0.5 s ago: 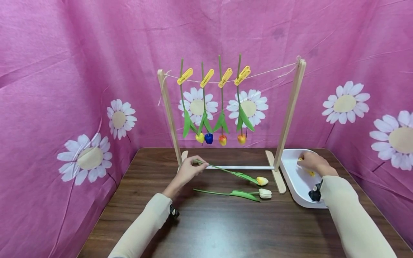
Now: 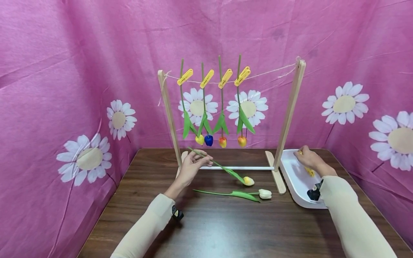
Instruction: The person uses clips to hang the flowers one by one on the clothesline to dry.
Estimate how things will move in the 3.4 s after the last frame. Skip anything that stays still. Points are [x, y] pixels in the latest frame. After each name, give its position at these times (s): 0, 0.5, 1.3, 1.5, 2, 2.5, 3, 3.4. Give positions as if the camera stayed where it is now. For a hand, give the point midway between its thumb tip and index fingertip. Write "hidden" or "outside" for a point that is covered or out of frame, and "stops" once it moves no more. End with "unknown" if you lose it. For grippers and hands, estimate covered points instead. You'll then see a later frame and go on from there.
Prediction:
yellow-orange tulip with green stem: [228, 171] [225, 169] [226, 158] [231, 153] [245, 140] [251, 116] [258, 102] [255, 100]
yellow plastic clothespin: [300, 153] [295, 149] [300, 122] [303, 114] [295, 101] [281, 92] [273, 75] [266, 69]
left hand: [211, 157] [220, 159] [229, 150] [235, 146] [251, 130] [260, 108] [267, 95] [263, 92]
right hand: [306, 153] [298, 149] [305, 119] [308, 111] [302, 97] [291, 88] [282, 67] [277, 58]

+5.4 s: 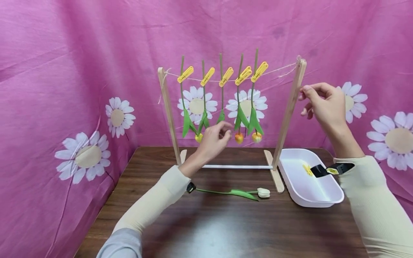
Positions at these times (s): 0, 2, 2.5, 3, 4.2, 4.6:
white tulip with green stem: [234, 192] [234, 189] [231, 181] [226, 176] [224, 159] [235, 151]
yellow plastic clothespin: [308, 170] [308, 170] [306, 173] [298, 157] [300, 122] [303, 107]

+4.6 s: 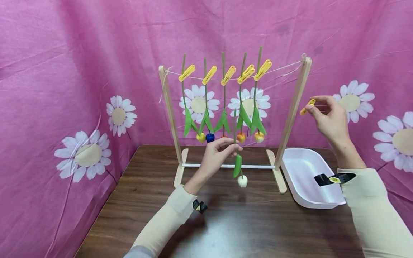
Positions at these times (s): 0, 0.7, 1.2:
white tulip with green stem: [237, 151] [266, 121] [272, 104]
yellow plastic clothespin: [308, 107] [304, 81] [292, 67]
left hand: [243, 145] [276, 112] [283, 94]
right hand: [315, 101] [315, 72] [306, 54]

